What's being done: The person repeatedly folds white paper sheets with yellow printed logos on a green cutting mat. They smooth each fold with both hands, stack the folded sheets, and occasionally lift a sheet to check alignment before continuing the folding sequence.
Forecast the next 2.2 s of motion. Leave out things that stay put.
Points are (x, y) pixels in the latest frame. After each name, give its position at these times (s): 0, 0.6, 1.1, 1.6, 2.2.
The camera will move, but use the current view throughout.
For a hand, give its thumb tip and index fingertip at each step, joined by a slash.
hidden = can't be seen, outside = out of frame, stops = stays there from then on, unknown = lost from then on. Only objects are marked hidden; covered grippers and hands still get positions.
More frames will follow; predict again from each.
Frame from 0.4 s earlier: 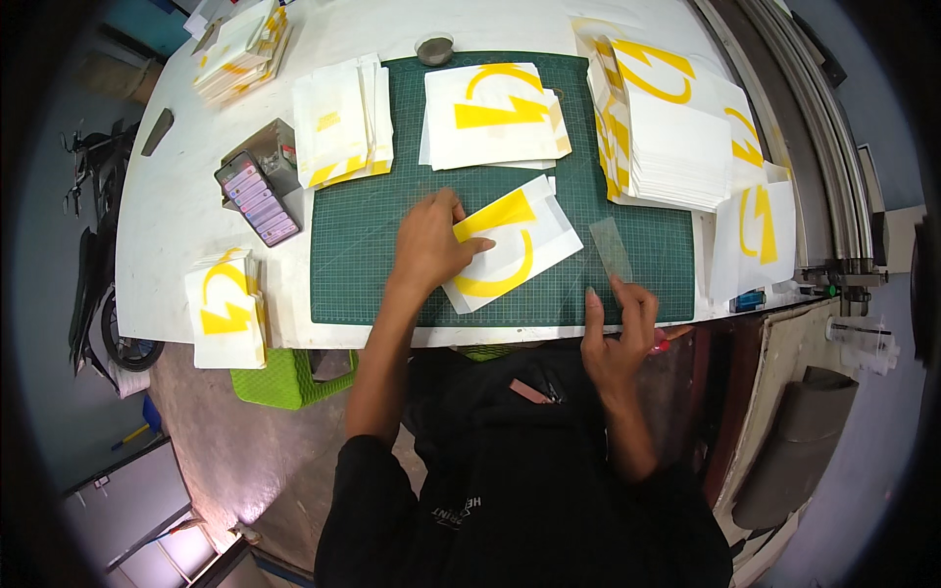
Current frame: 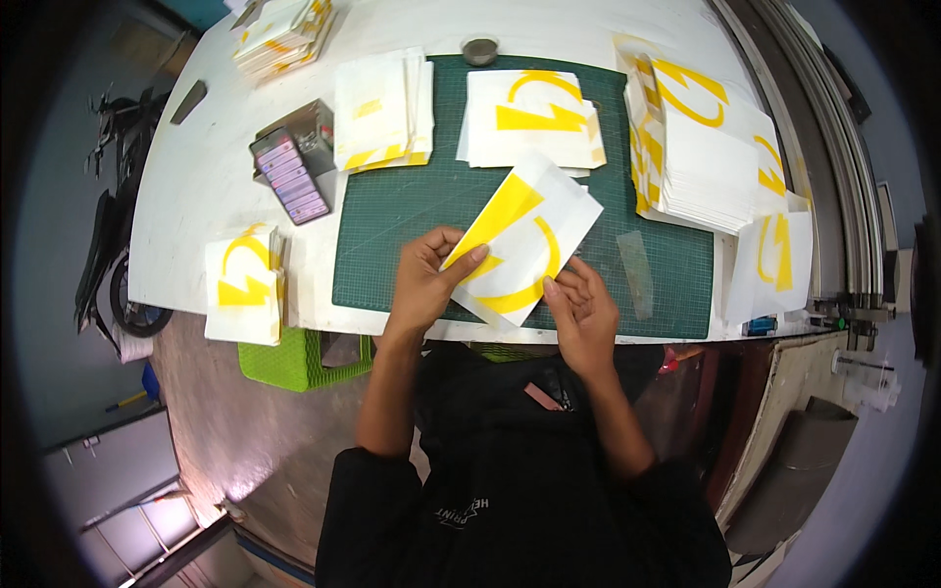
folded white paper bag with yellow logo: (520, 240) (451, 158) (366, 106) stops
white paper sheet with yellow logo: (528, 115) (528, 115) (528, 115) (530, 117) (508, 239)
left hand: (482, 249)/(478, 245) (409, 233)/(389, 207) (406, 241)/(387, 222) (418, 242)/(404, 225) (322, 193)/(286, 181)
right hand: (550, 284)/(565, 262) (492, 218)/(500, 204) (385, 181)/(385, 149) (572, 175)/(555, 150) (524, 319)/(531, 283)

